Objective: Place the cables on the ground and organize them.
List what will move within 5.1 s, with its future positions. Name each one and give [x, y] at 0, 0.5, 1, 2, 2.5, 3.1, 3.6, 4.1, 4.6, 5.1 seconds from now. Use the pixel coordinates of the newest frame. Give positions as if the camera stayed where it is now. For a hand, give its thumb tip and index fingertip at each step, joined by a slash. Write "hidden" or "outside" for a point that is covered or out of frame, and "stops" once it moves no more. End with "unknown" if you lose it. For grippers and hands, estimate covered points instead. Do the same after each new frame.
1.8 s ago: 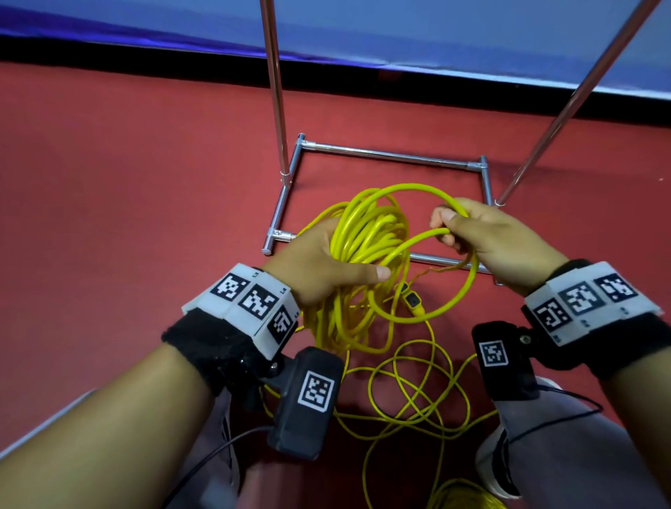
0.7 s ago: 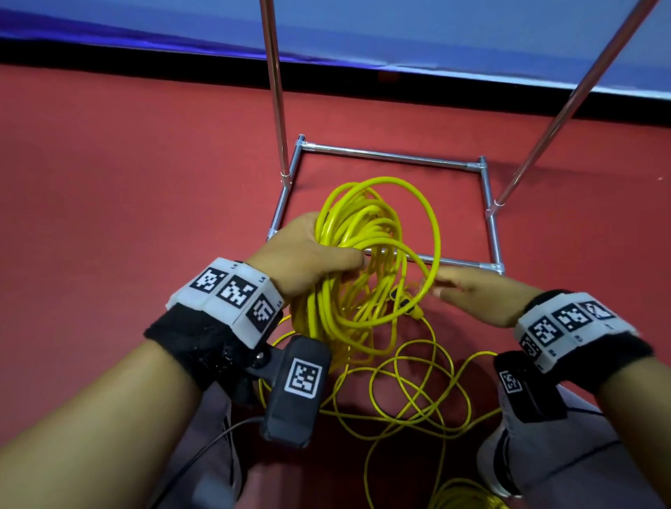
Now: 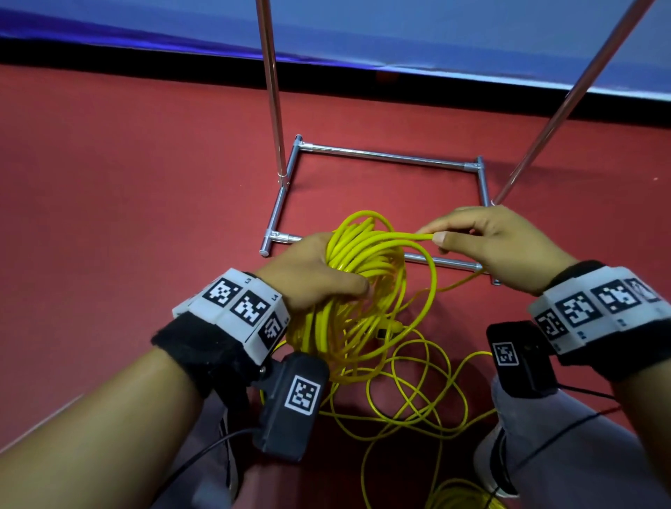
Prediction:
coiled yellow cable: [354, 292] [356, 288] [354, 290] [361, 282] [340, 243] [339, 249] [375, 267] [321, 241] [339, 239] [364, 251]
left hand: [370, 293]/[368, 277] [375, 282]/[366, 272] [380, 280]/[370, 268] [376, 254]/[367, 262] [339, 204]/[333, 211] [378, 233]/[355, 217] [399, 262]/[396, 237] [348, 222]/[335, 214] [360, 210]/[352, 214] [393, 231]/[376, 234]
right hand: [429, 237]/[414, 236] [420, 242]/[415, 237] [404, 241]/[382, 233] [432, 281]/[403, 267] [414, 294]/[407, 295] [407, 286]/[398, 289] [403, 250]/[410, 237] [455, 222]/[440, 229] [428, 300]/[411, 304] [387, 307]/[414, 261]

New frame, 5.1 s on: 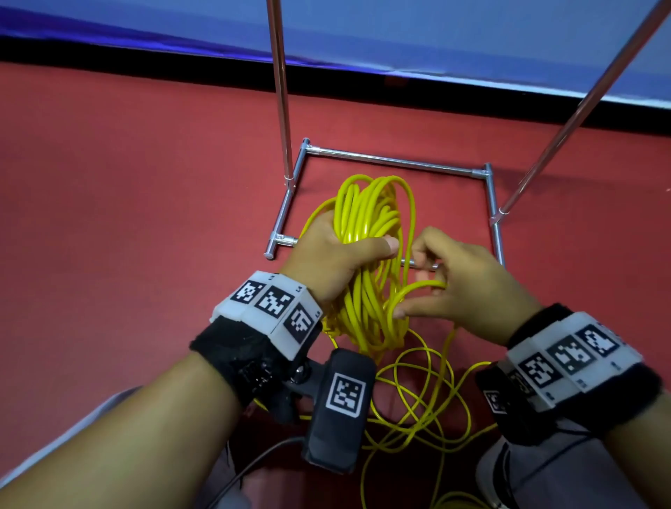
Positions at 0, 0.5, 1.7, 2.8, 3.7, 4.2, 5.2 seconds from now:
coiled yellow cable: [370, 260] [374, 278] [369, 271] [336, 254] [317, 276] [342, 282] [362, 294]
left hand: [400, 241]/[383, 244] [411, 280]/[396, 257] [403, 245]/[378, 247] [339, 239]/[325, 231] [342, 255]/[329, 243] [378, 269]/[357, 250] [373, 289]/[362, 267]
right hand: [392, 318]/[421, 272] [383, 308]/[422, 247] [391, 290]/[398, 270] [381, 352]/[372, 345] [605, 129]/[576, 151] [532, 201]/[513, 189] [445, 230]/[429, 203]

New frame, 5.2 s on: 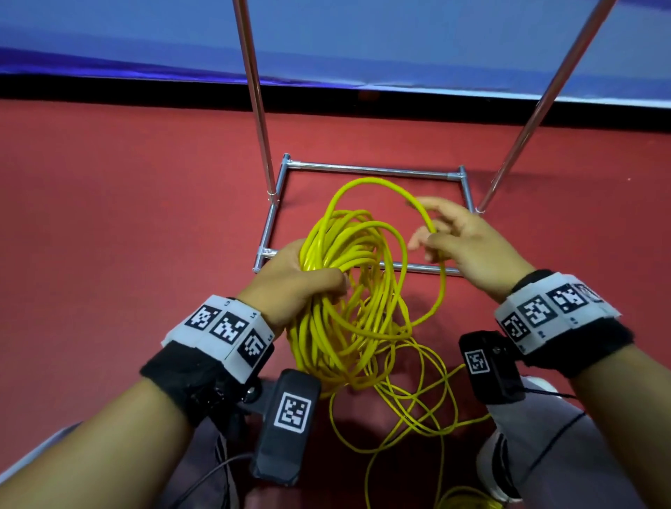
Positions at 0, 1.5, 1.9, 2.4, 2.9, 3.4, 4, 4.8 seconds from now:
coiled yellow cable: [346, 296] [345, 291] [345, 300] [344, 293] [344, 296] [348, 307] [329, 288] [334, 281]
left hand: [355, 290]/[343, 270] [352, 288]/[351, 263] [372, 288]/[363, 260] [342, 305]/[352, 274] [364, 285]/[370, 262] [371, 301]/[385, 281] [364, 280]/[347, 262] [361, 272]/[343, 257]
right hand: [419, 230]/[402, 207] [389, 232]/[398, 254] [374, 236]/[387, 261] [386, 228]/[373, 226] [370, 261]/[365, 229] [376, 280]/[377, 242] [408, 258]/[415, 263] [398, 302]/[396, 272]

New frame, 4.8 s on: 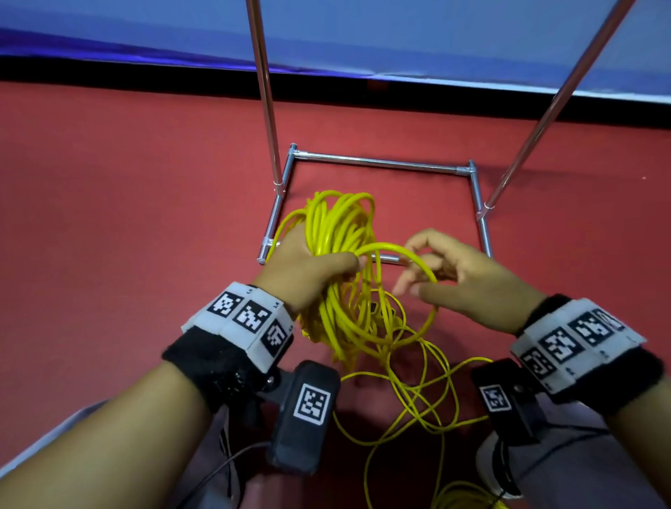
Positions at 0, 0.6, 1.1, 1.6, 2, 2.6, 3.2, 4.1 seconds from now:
coiled yellow cable: [342, 273] [311, 260] [351, 255] [395, 298] [377, 282] [356, 285] [361, 280] [369, 280]
left hand: [370, 264]/[352, 249] [345, 242]/[329, 247] [386, 236]/[363, 233] [425, 280]/[415, 264] [400, 265]/[394, 262] [382, 262]/[373, 257] [392, 257]/[382, 260] [407, 285]/[395, 249]
right hand: [407, 297]/[405, 266] [456, 254]/[458, 255] [427, 340]/[407, 348] [401, 309]/[454, 247] [417, 299]/[412, 279] [431, 270]/[436, 281] [392, 288]/[395, 304] [390, 266]/[406, 231]

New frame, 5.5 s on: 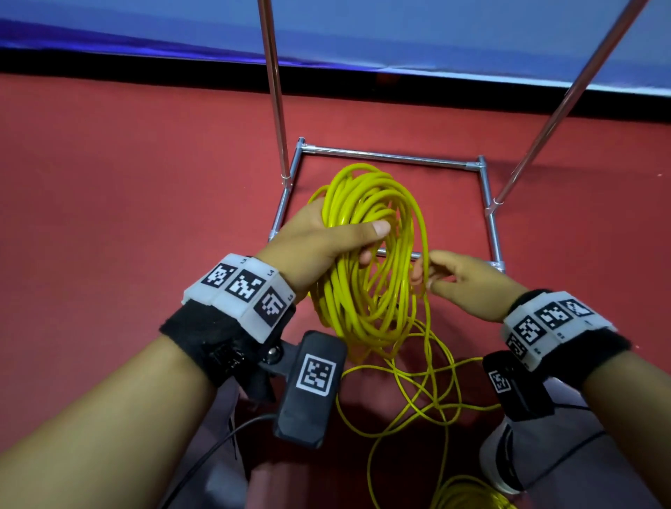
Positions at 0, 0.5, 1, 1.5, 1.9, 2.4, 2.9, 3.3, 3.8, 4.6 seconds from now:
coiled yellow cable: [367, 258] [325, 257] [338, 271] [345, 273] [366, 281] [318, 258] [322, 263] [336, 264] [370, 283] [351, 264]
left hand: [386, 226]/[378, 230] [382, 243]/[350, 219] [387, 247]/[361, 251] [393, 254]/[369, 255] [408, 304]/[393, 257] [360, 243]/[325, 229] [353, 248]/[335, 243] [368, 238]/[355, 246] [416, 271]/[397, 252] [390, 250]/[369, 239]
right hand: [427, 285]/[413, 280] [415, 273]/[404, 278] [411, 272]/[388, 277] [445, 302]/[417, 288] [418, 298]/[397, 295] [439, 277]/[440, 281] [470, 261]/[453, 262] [392, 322]/[396, 337] [372, 310]/[420, 247] [455, 226]/[442, 236]

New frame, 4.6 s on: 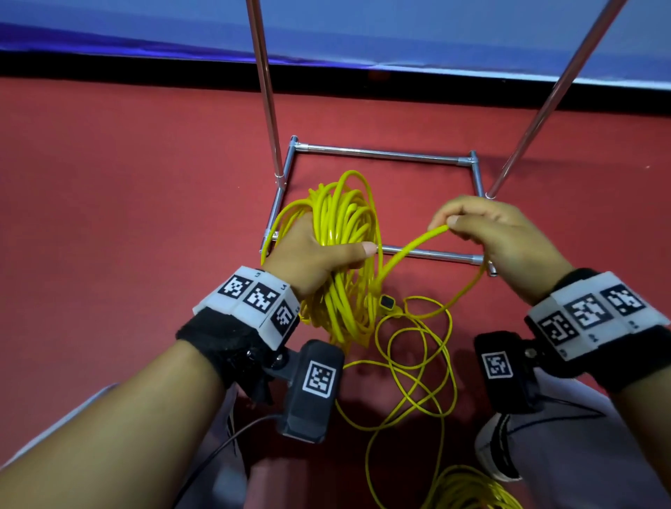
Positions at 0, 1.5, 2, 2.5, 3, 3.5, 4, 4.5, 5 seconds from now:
coiled yellow cable: [342, 260] [366, 281] [349, 272] [359, 279] [365, 283] [368, 285] [367, 290] [331, 270] [353, 273]
left hand: [379, 245]/[359, 235] [387, 301]/[385, 263] [387, 260]/[371, 232] [398, 294]/[395, 247] [395, 263]/[397, 253] [385, 247]/[402, 258] [403, 271]/[400, 275] [353, 228]/[350, 234] [363, 217]/[362, 230]
right hand: [442, 220]/[430, 231] [377, 280]/[406, 244] [413, 250]/[404, 251] [390, 244]/[384, 240] [391, 252]/[393, 262] [389, 250]/[388, 263] [395, 259]/[398, 256] [425, 246]/[406, 246] [406, 263]/[395, 266]

